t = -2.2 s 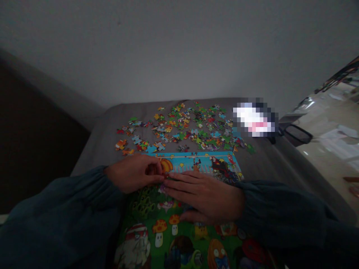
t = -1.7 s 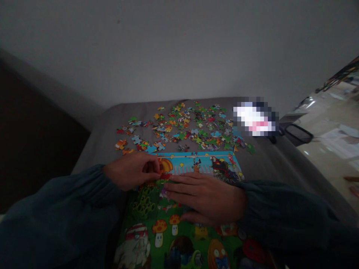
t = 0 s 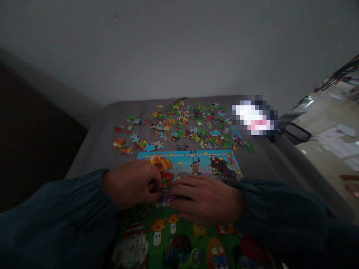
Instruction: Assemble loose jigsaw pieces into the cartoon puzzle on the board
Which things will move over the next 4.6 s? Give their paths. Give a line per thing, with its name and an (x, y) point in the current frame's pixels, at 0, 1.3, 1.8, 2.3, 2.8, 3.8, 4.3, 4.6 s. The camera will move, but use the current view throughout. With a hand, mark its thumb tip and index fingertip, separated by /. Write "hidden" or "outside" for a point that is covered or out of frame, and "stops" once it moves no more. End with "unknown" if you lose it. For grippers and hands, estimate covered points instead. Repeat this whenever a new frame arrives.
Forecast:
left hand: (155, 193)/(156, 196) (153, 191)/(154, 196) (150, 190)/(153, 195) (152, 197)/(155, 194) (154, 193)/(155, 197) (155, 179)/(153, 184) (162, 162)/(158, 165) (165, 152)/(163, 153)
right hand: (178, 214)/(173, 206) (179, 217)/(175, 206) (178, 221)/(173, 208) (179, 217)/(173, 210) (171, 229)/(174, 208) (157, 231)/(164, 203) (160, 250)/(167, 207) (159, 261)/(162, 201)

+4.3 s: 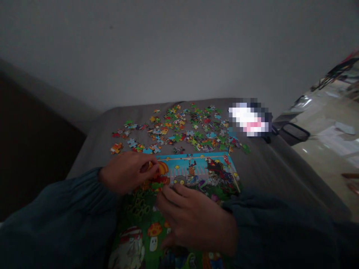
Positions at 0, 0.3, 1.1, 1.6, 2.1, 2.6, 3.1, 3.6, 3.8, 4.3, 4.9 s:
red-orange jigsaw piece: (117, 134) (117, 134) (117, 134) (117, 134) (116, 134) (141, 145) (156, 173) (165, 181) stops
left hand: (158, 166)/(156, 169) (161, 157)/(160, 157) (80, 128)/(89, 122) (107, 134)/(111, 131) (108, 136)/(113, 133) (144, 146)/(139, 144) (155, 174)/(159, 172) (162, 181)/(169, 184) (163, 182)/(169, 184) (159, 186)/(166, 168) (158, 189)/(165, 167)
right hand: (157, 255)/(164, 212) (155, 267)/(159, 205) (196, 144)/(192, 138) stops

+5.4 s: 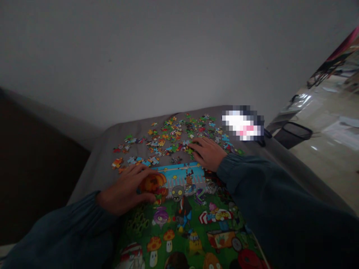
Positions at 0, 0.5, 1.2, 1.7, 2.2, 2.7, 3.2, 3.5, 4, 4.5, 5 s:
light blue jigsaw pieces: (150, 162) (150, 162) (150, 162) (150, 162) (150, 162) (148, 164) (150, 162) (151, 162) (149, 159) (95, 150) (93, 156)
left hand: (155, 195)/(159, 176) (145, 184)/(148, 165) (146, 196)/(151, 166) (137, 163)/(141, 154) (134, 159)/(140, 153) (141, 164)/(141, 158) (148, 161)/(149, 155) (149, 165)/(152, 156) (153, 164)/(152, 159) (103, 141)/(104, 139) (105, 144)/(106, 149)
right hand: (194, 152)/(188, 146) (191, 154)/(189, 149) (191, 154)/(189, 149) (191, 154)/(190, 149) (191, 154)/(191, 150) (190, 155)/(191, 151) (189, 154)/(190, 152) (189, 155)/(190, 152) (190, 155)/(189, 154) (194, 146)/(183, 143) (195, 147)/(187, 146)

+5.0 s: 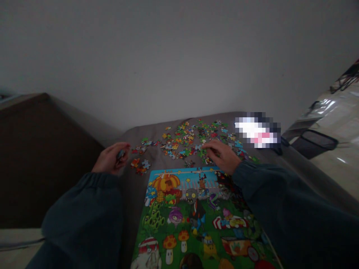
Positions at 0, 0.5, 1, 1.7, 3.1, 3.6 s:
orange jigsaw pieces: (138, 166) (136, 165) (137, 169) (136, 172) (163, 164) (169, 170)
left hand: (128, 145)/(128, 149) (143, 172)/(136, 162) (144, 175)/(136, 169) (144, 178)/(138, 176) (168, 165)/(165, 171) (176, 174)/(172, 179)
right hand: (209, 151)/(201, 150) (206, 154)/(201, 150) (204, 156)/(202, 155) (204, 157)/(199, 154) (203, 155)/(198, 153) (200, 163)/(190, 151)

